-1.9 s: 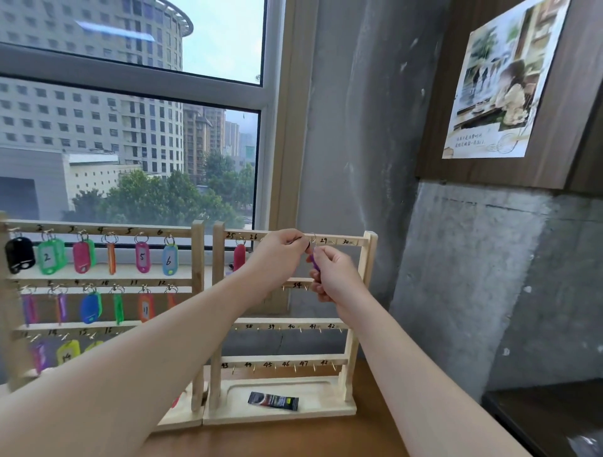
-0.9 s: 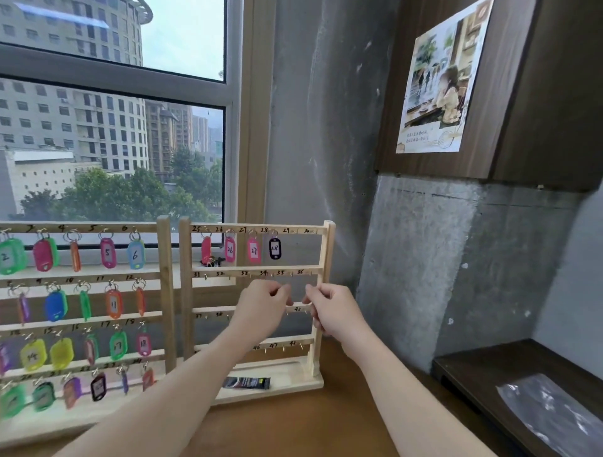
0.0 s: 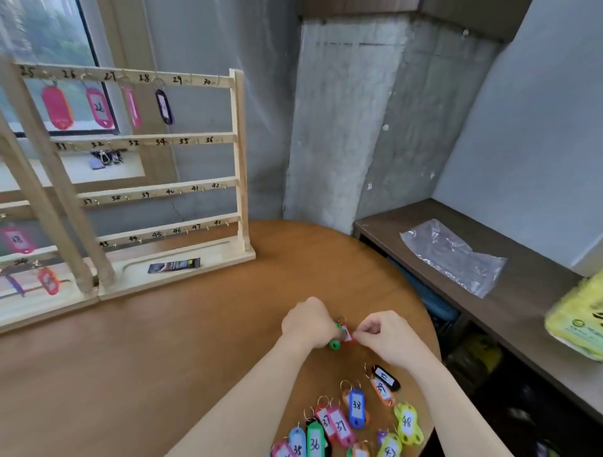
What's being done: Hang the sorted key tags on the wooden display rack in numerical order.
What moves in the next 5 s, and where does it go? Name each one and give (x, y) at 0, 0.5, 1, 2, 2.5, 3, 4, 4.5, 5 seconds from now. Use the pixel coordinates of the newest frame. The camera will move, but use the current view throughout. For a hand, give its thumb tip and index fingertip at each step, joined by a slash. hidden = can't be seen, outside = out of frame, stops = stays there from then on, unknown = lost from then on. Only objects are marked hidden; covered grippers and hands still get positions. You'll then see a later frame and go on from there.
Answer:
green key tag 29: (336, 338) (297, 310) (221, 265) (149, 90) (168, 80) (178, 95) (187, 108) stops
red key tag 29: (346, 334) (337, 322) (268, 252) (181, 79) (199, 107) (203, 110) (189, 109) (182, 108) (182, 108)
left hand: (351, 336)/(330, 333) (304, 302)/(304, 311) (222, 246)/(230, 271) (160, 87)/(172, 106) (181, 70)/(189, 92) (182, 87)/(183, 122) outside outside outside
right hand: (351, 335)/(355, 340) (332, 323)/(342, 335) (271, 247)/(262, 266) (192, 68)/(181, 86) (202, 90)/(191, 107) (199, 93)/(200, 128) outside outside outside

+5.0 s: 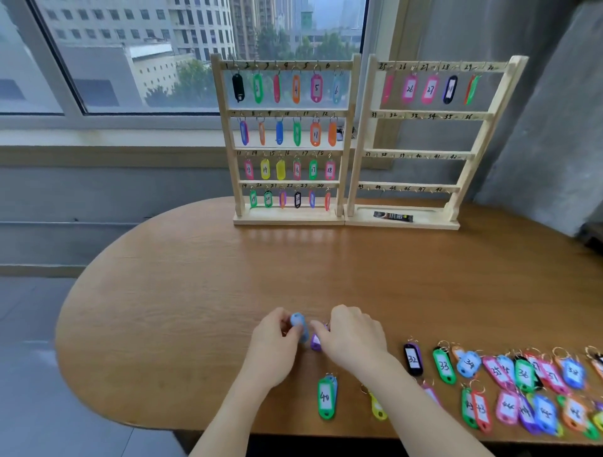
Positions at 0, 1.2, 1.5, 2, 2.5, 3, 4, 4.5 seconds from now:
blue key tag 30: (299, 325) hidden hidden (494, 68) hidden hidden (492, 95) (492, 95)
purple key tag 30: (318, 339) (512, 130) (547, 64) (522, 63) (514, 80) (518, 77) hidden hidden
left hand: (297, 322)/(296, 333) (430, 138)/(432, 153) (495, 85)/(497, 102) (501, 50)/(503, 67) (496, 64)/(501, 77) (498, 63)/(499, 78) (346, 261)/(337, 272) (363, 345)/(360, 348)
right hand: (313, 317)/(333, 329) (501, 133)/(488, 145) (536, 65)/(522, 73) (513, 62)/(503, 66) (502, 76)/(490, 84) (506, 74)/(497, 79) (416, 233)/(410, 249) (380, 346)/(398, 350)

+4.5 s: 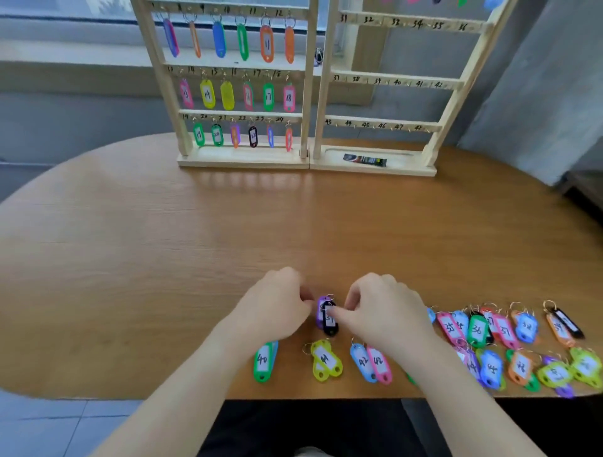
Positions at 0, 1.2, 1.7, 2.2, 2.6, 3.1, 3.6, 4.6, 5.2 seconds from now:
purple key tag 31: (320, 312) (336, 313) (333, 290) (330, 200) (331, 96) (332, 50) (347, 41) (353, 47) (353, 47)
black key tag 31: (330, 318) (370, 280) (376, 252) (370, 153) (376, 43) (369, 4) (373, 15) (341, 36) hidden
purple key tag 32: (369, 308) (369, 308) (369, 308) (369, 308) (369, 308) (369, 308) (369, 308) (369, 308) (356, 308)
left hand: (312, 302)/(309, 305) (346, 294)/(335, 290) (334, 273)/(328, 273) (328, 179)/(330, 186) (329, 68)/(319, 61) (335, 17)/(340, 17) (351, 7)/(354, 10) (323, 241)/(323, 245) (346, 288)/(347, 292)
right hand: (329, 304)/(349, 308) (368, 274)/(361, 289) (375, 238)/(366, 261) (362, 149)/(350, 160) (369, 51)/(349, 65) (359, 12)/(346, 28) (362, 29)/(352, 50) (366, 239)/(372, 255) (350, 309)/(378, 319)

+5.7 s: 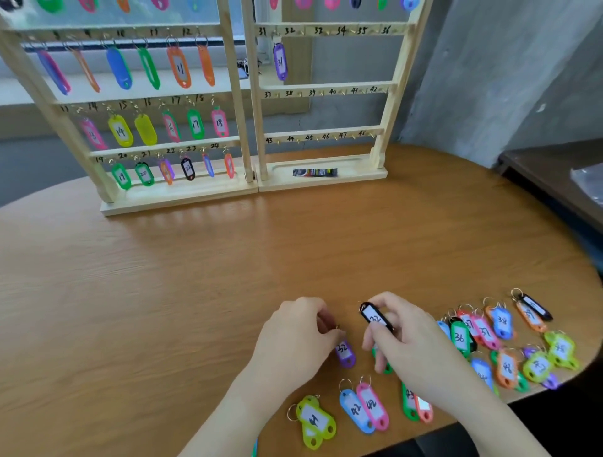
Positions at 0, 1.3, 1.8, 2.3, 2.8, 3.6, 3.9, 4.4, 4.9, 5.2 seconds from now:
purple key tag 32: (344, 351) (333, 119) (305, 47) (304, 54) (304, 63) hidden hidden hidden hidden hidden
black key tag 32: (377, 318) (368, 111) (338, 41) (329, 37) (318, 47) (303, 62) stops
green key tag 33: (382, 361) (382, 361) (382, 361) (382, 361) (382, 361) (382, 361) (382, 361) (374, 346) (324, 329) (314, 309)
black key tag 33: (377, 328) (377, 328) (377, 328) (377, 328) (377, 328) (377, 328) (377, 328) (377, 328) (359, 323) (347, 307)
left hand: (346, 327)/(336, 321) (328, 92)/(335, 98) (291, 14)/(307, 33) (290, 20)/(302, 50) (290, 32)/(295, 56) (339, 237)/(344, 241) (393, 342)/(362, 341) (379, 334)/(368, 338) (327, 306)/(329, 316) (315, 280)/(324, 292)
right hand: (373, 319)/(361, 318) (379, 91)/(362, 117) (330, 24)/(327, 55) (314, 22)/(317, 52) (306, 38)/(307, 62) (379, 244)/(393, 264) (408, 322)/(441, 358) (392, 328)/(419, 365) (344, 323)/(374, 330) (346, 309)/(355, 332)

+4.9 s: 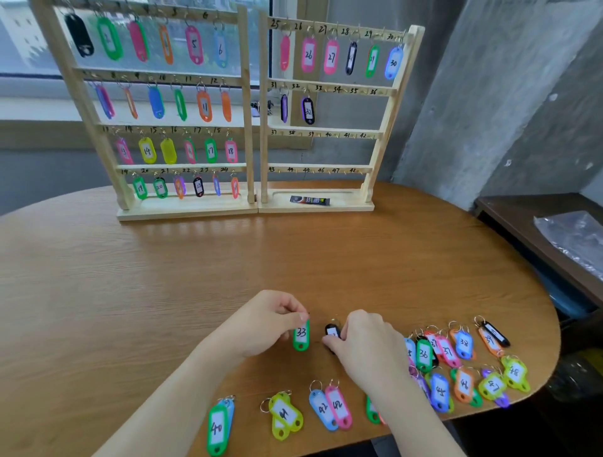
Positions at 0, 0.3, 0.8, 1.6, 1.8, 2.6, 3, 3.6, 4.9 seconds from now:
green key tag 33: (301, 334) (293, 313) (297, 230) (326, 104) (328, 100) (326, 112) stops
black key tag 33: (333, 332) (323, 316) (343, 226) (347, 97) (350, 95) (348, 92) (342, 102) (327, 108) (327, 108)
blue key tag 34: (373, 354) (373, 354) (373, 354) hidden hidden hidden hidden hidden (341, 307)
orange key tag 34: (365, 340) (365, 340) (365, 340) hidden hidden hidden hidden hidden (353, 333)
left hand: (306, 313)/(306, 322) (296, 288)/(303, 299) (302, 205)/(303, 214) (320, 79)/(327, 86) (320, 74)/(326, 82) (321, 100)/(324, 96) (314, 118)/(315, 111) (343, 262)/(344, 258) (341, 303)/(340, 305)
right hand: (320, 330)/(345, 339) (322, 318)/(328, 338) (344, 217)/(332, 230) (353, 89)/(339, 99) (354, 87)/(341, 95) (340, 81)/(328, 90) (334, 92)/(327, 107) (373, 205)/(371, 225) (345, 336)/(363, 336)

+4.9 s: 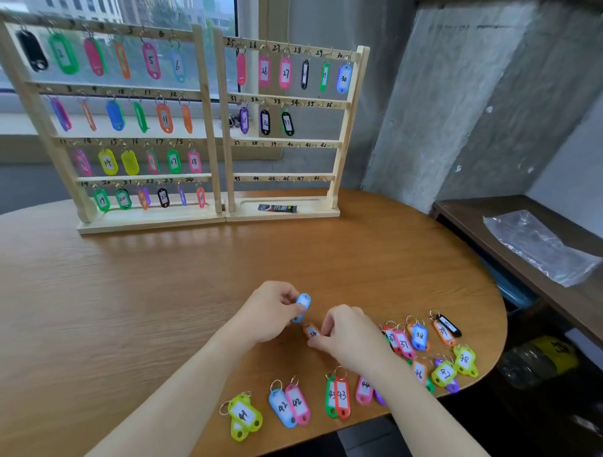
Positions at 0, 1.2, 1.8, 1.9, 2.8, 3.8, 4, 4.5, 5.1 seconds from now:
blue key tag 34: (301, 307) (280, 194) (294, 132) (295, 127) (304, 103) (301, 121) stops
orange key tag 34: (312, 332) (314, 190) (314, 101) (311, 97) (311, 107) hidden hidden (304, 122) (304, 122)
pink key tag 35: hidden hidden hidden hidden hidden (360, 349) (360, 349) (355, 349) (348, 344)
left hand: (302, 304)/(301, 306) (283, 187)/(290, 199) (295, 124)/(302, 132) (297, 118)/(304, 126) (296, 99)/(306, 101) (326, 284)/(327, 291) (353, 329)/(345, 324) (357, 328)/(353, 331) (353, 320)/(351, 329)
right hand: (306, 336)/(324, 335) (315, 195)/(306, 207) (315, 107)/(308, 117) (310, 102)/(304, 110) (306, 112)/(299, 123) (369, 263)/(367, 282) (382, 319)/(387, 338) (370, 332)/(378, 345) (365, 317)/(365, 329)

